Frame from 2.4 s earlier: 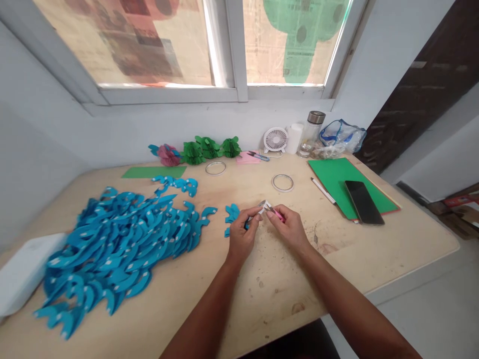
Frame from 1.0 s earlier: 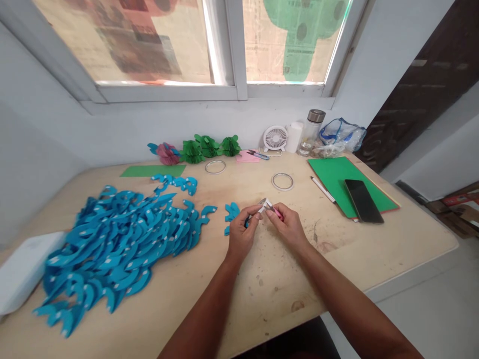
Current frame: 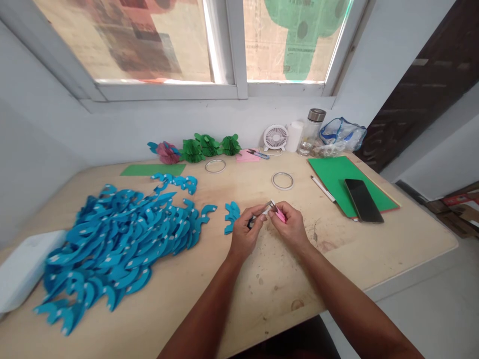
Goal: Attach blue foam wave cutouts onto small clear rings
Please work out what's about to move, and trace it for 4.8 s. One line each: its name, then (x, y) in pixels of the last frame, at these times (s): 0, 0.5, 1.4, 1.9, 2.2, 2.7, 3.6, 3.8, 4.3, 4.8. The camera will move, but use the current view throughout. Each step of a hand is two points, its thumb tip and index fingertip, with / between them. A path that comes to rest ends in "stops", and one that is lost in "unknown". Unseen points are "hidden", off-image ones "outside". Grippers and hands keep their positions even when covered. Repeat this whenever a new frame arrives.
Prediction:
left hand: (265, 217)/(267, 208) (262, 216)/(266, 210) (262, 216)/(264, 212) (263, 216)/(264, 213) (262, 215)/(261, 214) (262, 215)/(261, 215) (260, 213)/(259, 214) (262, 214)/(260, 214) (263, 216)/(262, 217) (264, 216)/(262, 217)

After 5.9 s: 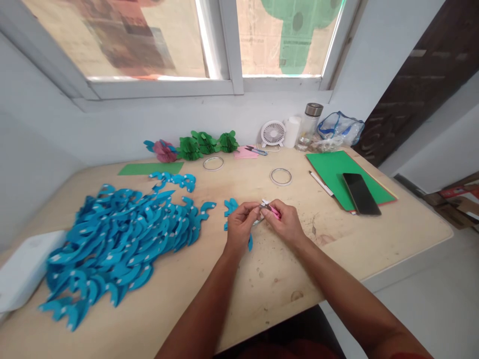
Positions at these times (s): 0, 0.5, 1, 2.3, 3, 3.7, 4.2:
thin white tape roll: (260, 212) (259, 212) (260, 212) (260, 211) (257, 207) (257, 204) (263, 201)
left hand: (260, 210)/(260, 208) (262, 211)/(262, 211) (263, 212)/(261, 211) (261, 210)/(262, 206) (264, 215)/(264, 204) (262, 214)/(256, 194) (266, 215)/(260, 198)

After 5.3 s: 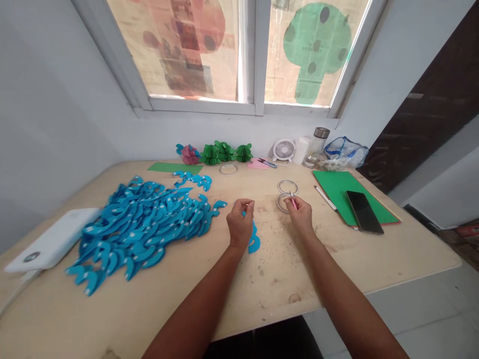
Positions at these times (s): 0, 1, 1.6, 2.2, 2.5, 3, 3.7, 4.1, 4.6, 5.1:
pink thread snips: (293, 202) (274, 214) (271, 218) (269, 220) (268, 220) (263, 223) (266, 221) (265, 223) (265, 218) (265, 224)
left hand: (252, 204)/(253, 204) (253, 234)/(257, 233) (251, 238)/(252, 233) (249, 238)/(252, 235) (250, 237)/(252, 234) (249, 238)/(253, 235) (254, 225)/(255, 222) (253, 224)/(253, 226) (246, 219)/(239, 210) (249, 224)/(253, 223)
right hand: (286, 200)/(285, 204) (269, 217)/(269, 221) (267, 221)/(267, 226) (265, 223)/(266, 228) (263, 224)/(265, 229) (260, 227)/(261, 231) (258, 225)/(261, 229) (258, 228)/(259, 230) (259, 222)/(258, 228) (258, 228)/(260, 232)

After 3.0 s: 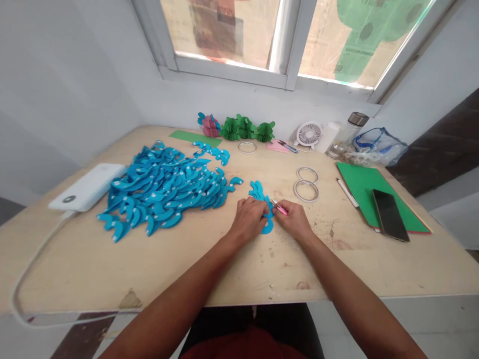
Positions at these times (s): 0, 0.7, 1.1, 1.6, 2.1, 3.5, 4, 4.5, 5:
pink thread snips: (279, 207) (283, 206) (281, 208) (284, 203) (282, 209) (277, 215) (275, 217) stops
left hand: (263, 219)/(267, 217) (271, 208)/(272, 205) (271, 206)/(270, 209) (265, 200)/(257, 190) (267, 206)/(271, 205) (262, 198)/(263, 203) (269, 207)/(267, 200) (267, 209)/(266, 202) (266, 204)/(262, 197)

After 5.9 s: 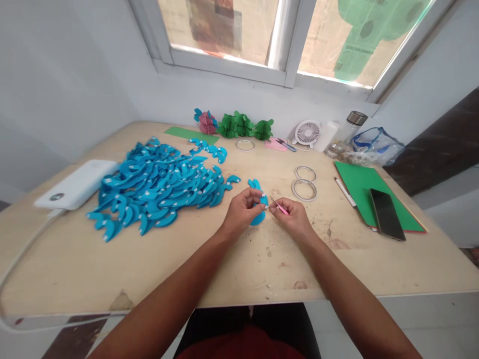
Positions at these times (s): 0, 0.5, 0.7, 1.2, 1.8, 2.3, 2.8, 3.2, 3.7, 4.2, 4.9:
pink thread snips: (281, 207) (280, 208) (280, 208) (282, 208) (291, 200) (293, 197) (285, 199) (284, 200) (284, 201) (283, 202) (289, 200)
right hand: (269, 209)/(270, 213) (269, 210)/(270, 212) (269, 211)/(271, 213) (271, 211)/(273, 213) (284, 202)/(285, 205) (282, 198)/(282, 199) (273, 207)/(274, 205) (271, 208)/(274, 205) (272, 208)/(274, 205) (272, 209)/(272, 205) (277, 205)/(278, 201)

